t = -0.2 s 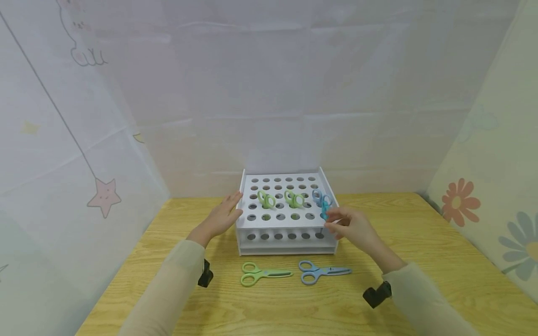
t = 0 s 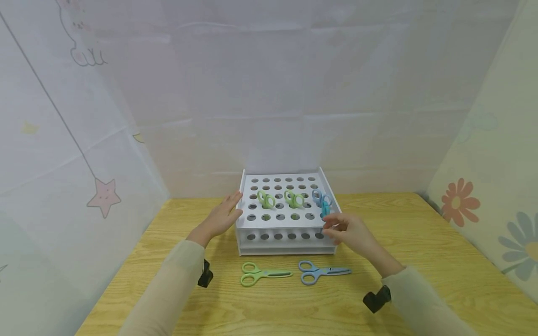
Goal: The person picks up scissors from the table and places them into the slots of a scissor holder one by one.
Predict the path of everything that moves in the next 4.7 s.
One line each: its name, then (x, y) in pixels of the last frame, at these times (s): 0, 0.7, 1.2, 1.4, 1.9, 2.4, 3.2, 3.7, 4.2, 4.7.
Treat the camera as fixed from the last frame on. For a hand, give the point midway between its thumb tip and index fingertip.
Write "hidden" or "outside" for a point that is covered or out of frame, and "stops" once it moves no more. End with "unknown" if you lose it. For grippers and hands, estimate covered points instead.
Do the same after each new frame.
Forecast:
light blue scissors: (320, 272) (320, 272) (320, 272) (320, 272) (320, 272) (320, 272) (315, 272) (315, 271) (314, 269) (313, 260)
right hand: (329, 229) (322, 243) (319, 251) (318, 254) (315, 263) (311, 279) (313, 288) (312, 287) (314, 280) (315, 266)

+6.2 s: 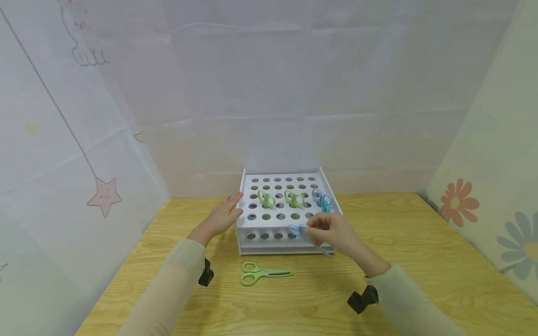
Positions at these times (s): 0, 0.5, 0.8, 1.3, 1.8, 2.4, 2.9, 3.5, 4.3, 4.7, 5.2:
light blue scissors: (308, 236) (304, 228) (303, 221) (302, 209) (301, 197) (300, 198) (297, 204) (295, 210) stops
right hand: (312, 233) (312, 221) (312, 212) (315, 196) (319, 188) (317, 191) (313, 199) (309, 206) (308, 212) (308, 209) (308, 203)

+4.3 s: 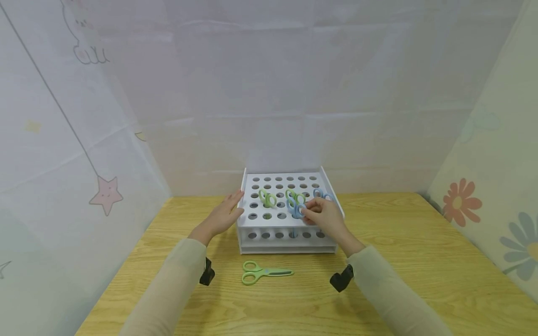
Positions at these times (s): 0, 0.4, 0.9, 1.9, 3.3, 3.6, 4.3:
right hand: (309, 211) (309, 208) (309, 203) (296, 208) (269, 237) (264, 243) (257, 262)

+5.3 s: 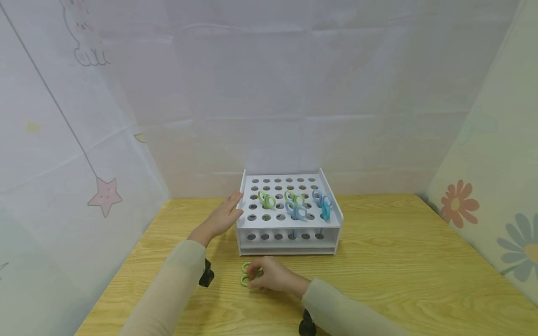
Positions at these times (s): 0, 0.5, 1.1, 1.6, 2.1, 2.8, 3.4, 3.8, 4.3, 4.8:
light green scissors: (256, 274) (256, 275) (258, 275) (255, 272) (259, 259) (265, 241) (269, 230) (270, 215) (270, 203) (269, 197)
right hand: (252, 284) (252, 291) (252, 293) (254, 280) (259, 267) (267, 244) (273, 221) (279, 208) (283, 194) (285, 189)

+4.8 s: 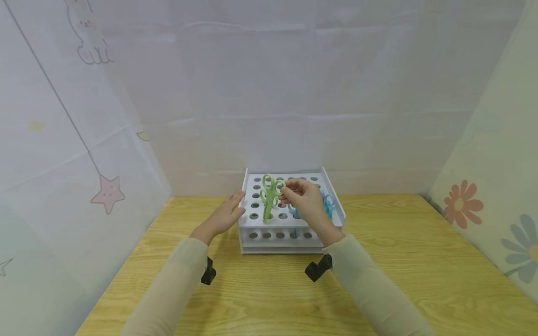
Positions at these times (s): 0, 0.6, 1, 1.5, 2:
light green scissors: (271, 196) (271, 199) (270, 205) (268, 211) (268, 213)
right hand: (288, 188) (287, 192) (284, 200) (280, 210) (280, 214)

